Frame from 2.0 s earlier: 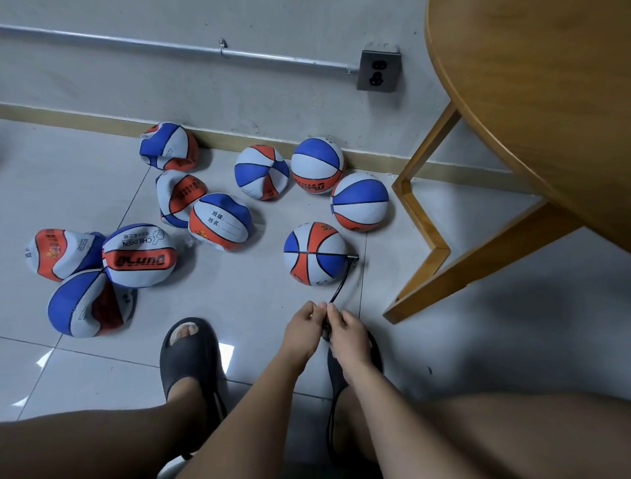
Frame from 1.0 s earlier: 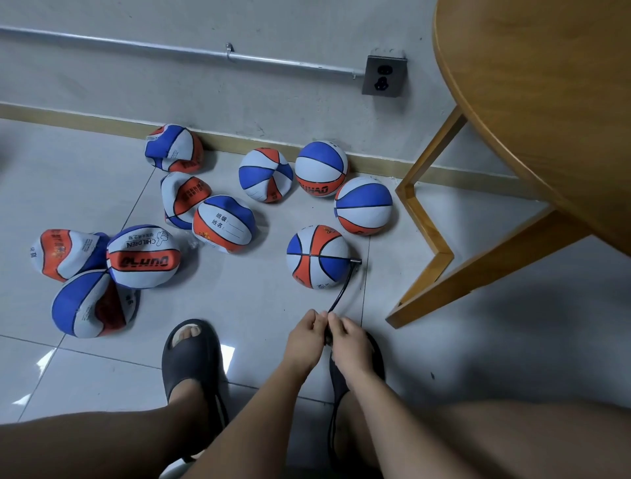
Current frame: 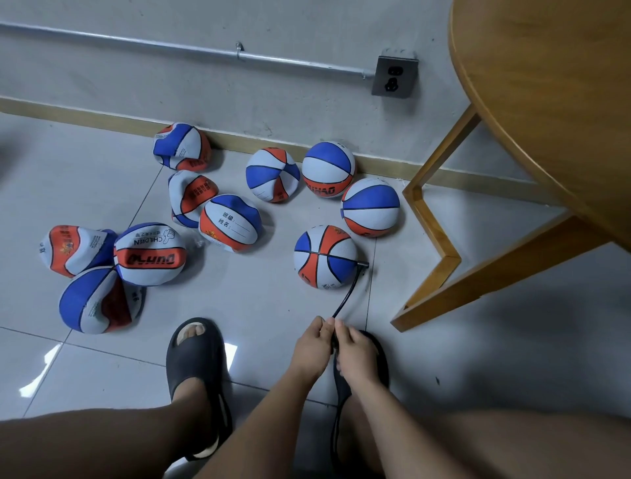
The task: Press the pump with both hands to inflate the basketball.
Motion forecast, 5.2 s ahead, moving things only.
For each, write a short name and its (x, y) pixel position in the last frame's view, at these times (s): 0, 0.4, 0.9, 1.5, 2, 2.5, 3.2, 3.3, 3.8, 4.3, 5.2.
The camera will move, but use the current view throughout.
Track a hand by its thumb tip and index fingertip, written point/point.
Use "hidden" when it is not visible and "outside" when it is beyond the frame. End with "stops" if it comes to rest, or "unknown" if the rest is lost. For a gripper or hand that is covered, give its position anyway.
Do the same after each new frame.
black hand pump with hose: (334, 338) (334, 312) (336, 329) (338, 309) (339, 340) (338, 311) (334, 332) (337, 320) (337, 323) (336, 320) (335, 332)
left hand: (331, 318)/(328, 340) (329, 280)/(327, 302) (332, 308)/(329, 329) (338, 275)/(330, 297) (337, 317)/(331, 339) (340, 272)/(331, 295) (332, 311)/(326, 333) (334, 295)/(328, 317) (336, 296)/(331, 319) (333, 295)/(329, 317) (333, 309)/(326, 332)
right hand: (338, 319)/(329, 339) (341, 277)/(330, 298) (339, 307)/(328, 322) (349, 275)/(337, 299) (343, 317)/(330, 331) (350, 272)/(334, 288) (340, 310)/(325, 327) (342, 294)/(328, 312) (342, 296)/(327, 310) (340, 292)/(327, 311) (340, 308)/(326, 325)

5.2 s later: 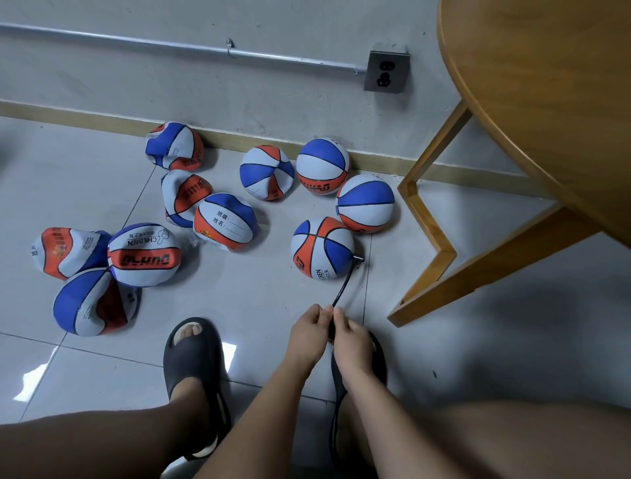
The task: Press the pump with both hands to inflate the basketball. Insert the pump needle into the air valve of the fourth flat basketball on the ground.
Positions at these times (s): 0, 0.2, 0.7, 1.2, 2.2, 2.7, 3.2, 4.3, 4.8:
black hand pump with hose: (331, 329) (329, 305) (331, 331) (335, 325) (334, 332) (330, 331) (343, 326) (329, 321) (325, 317)
red, white and blue basketball: (322, 248) (322, 248) (322, 248) (322, 248) (324, 241) (323, 241) (319, 238) (395, 253) (395, 253)
left hand: (329, 306)/(322, 329) (327, 269)/(324, 292) (329, 310)/(327, 331) (340, 284)/(327, 285) (342, 270)/(330, 220) (332, 266)/(324, 221) (330, 262)/(315, 217) (275, 240)/(275, 236) (243, 225)/(224, 199)
right hand: (336, 305)/(322, 322) (339, 267)/(327, 293) (334, 307)/(321, 320) (355, 291)/(353, 305) (354, 256)/(354, 259) (353, 261)/(353, 264) (366, 254)/(366, 257) (319, 255)/(323, 257) (312, 251)/(314, 253)

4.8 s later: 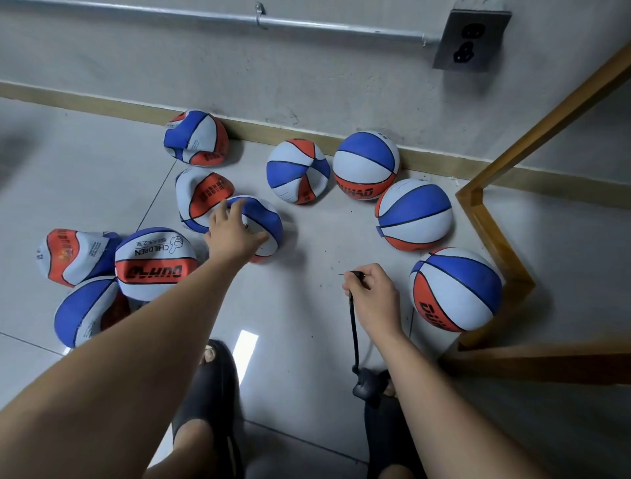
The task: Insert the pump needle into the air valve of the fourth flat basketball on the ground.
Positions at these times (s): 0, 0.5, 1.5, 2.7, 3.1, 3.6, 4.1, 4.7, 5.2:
red, white and blue basketball: (248, 227) (290, 264) (303, 246) hidden (409, 319) (307, 287) (323, 282) (320, 293) (322, 293)
left hand: (267, 238)/(246, 204) (289, 257)/(260, 223) (306, 247)/(268, 204) unknown
right hand: (350, 277)/(352, 281) (353, 280)/(355, 285) (377, 262)/(398, 256) outside/(464, 226) (553, 193)/(408, 224) (427, 299)/(424, 313) (407, 274)/(398, 282) (353, 275)/(351, 295) (344, 273)/(352, 290)

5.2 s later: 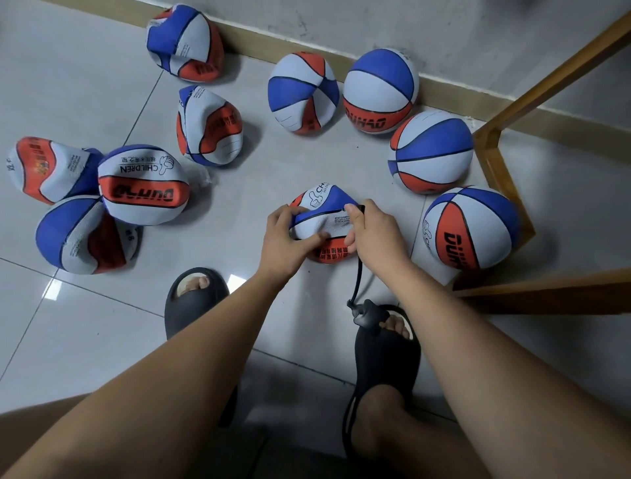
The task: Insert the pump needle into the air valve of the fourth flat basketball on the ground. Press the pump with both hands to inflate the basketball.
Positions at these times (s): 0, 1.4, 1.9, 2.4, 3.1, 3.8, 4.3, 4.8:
red, white and blue basketball: (325, 223) (327, 221) (326, 222) (327, 221) (329, 226) (343, 238) stops
left hand: (326, 236)/(311, 217) (327, 220)/(323, 204) (329, 226)/(326, 209) (327, 226)/(325, 209) (328, 247)/(322, 233) (366, 330)/(375, 330) (373, 305)/(374, 307) (367, 313)/(361, 320)
right hand: (350, 205)/(357, 223) (351, 206)/(362, 211) (355, 212)/(353, 222) (352, 205)/(346, 223) (375, 238)/(378, 266) (386, 333)/(382, 321) (396, 313)/(391, 309) (380, 321)/(378, 324)

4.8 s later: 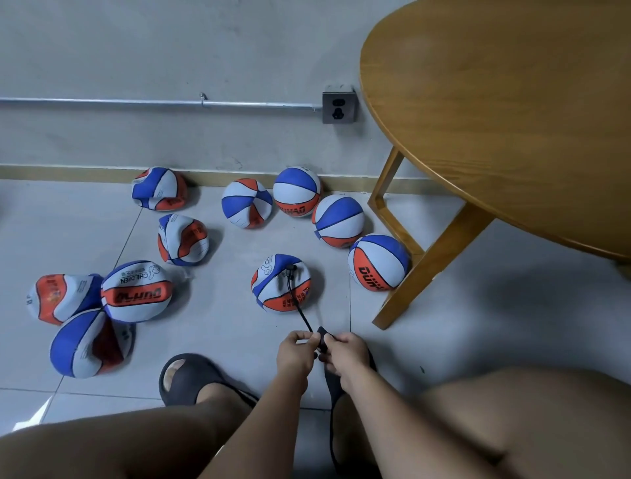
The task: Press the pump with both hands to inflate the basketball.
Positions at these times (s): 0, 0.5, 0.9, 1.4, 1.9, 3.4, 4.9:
black hand pump with hose: (321, 342) (319, 318) (327, 344) (320, 313) (324, 341) (318, 310) (326, 334)
left hand: (316, 335)/(315, 342) (313, 304)/(314, 312) (321, 336)/(319, 344) (318, 296)/(316, 304) (318, 332)/(316, 349) (315, 290)/(310, 307) (321, 318)/(320, 339)
right hand: (327, 337)/(326, 341) (325, 299)/(325, 310) (330, 334)/(331, 343) (326, 299)/(322, 309) (329, 334)/(324, 351) (322, 288)/(325, 303) (328, 318)/(324, 339)

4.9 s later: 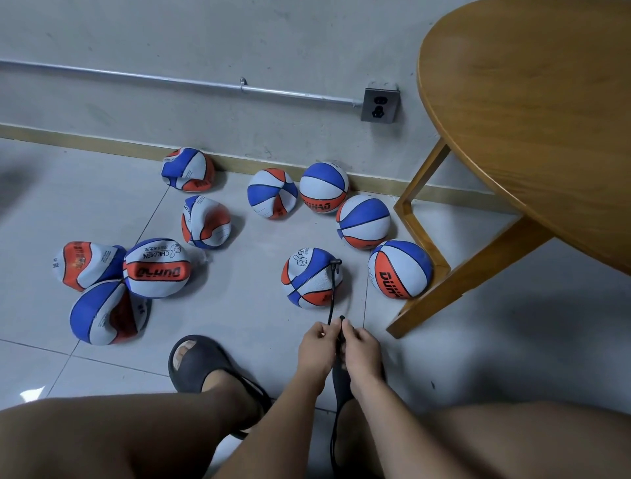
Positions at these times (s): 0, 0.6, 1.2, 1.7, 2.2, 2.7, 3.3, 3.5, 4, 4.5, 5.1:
black hand pump with hose: (340, 336) (342, 313) (338, 346) (338, 317) (339, 347) (343, 314) (339, 344) (341, 319) (338, 335) (339, 332) (337, 343)
left hand: (338, 319)/(334, 341) (332, 296)/(331, 313) (331, 331)/(331, 352) (333, 299)/(331, 317) (332, 333)/(329, 347) (342, 292)/(337, 308) (333, 328)/(328, 343) (340, 303)/(335, 317) (336, 317)/(332, 334) (336, 310)/(332, 326) (335, 322)/(331, 341)
right hand: (345, 320)/(338, 341) (347, 292)/(344, 312) (345, 337)/(341, 355) (342, 299)/(343, 316) (345, 340)/(339, 357) (350, 297)/(344, 309) (346, 334)/(338, 350) (347, 307)/(341, 320) (344, 322)/(338, 338) (343, 313)/(340, 328) (343, 324)/(336, 343)

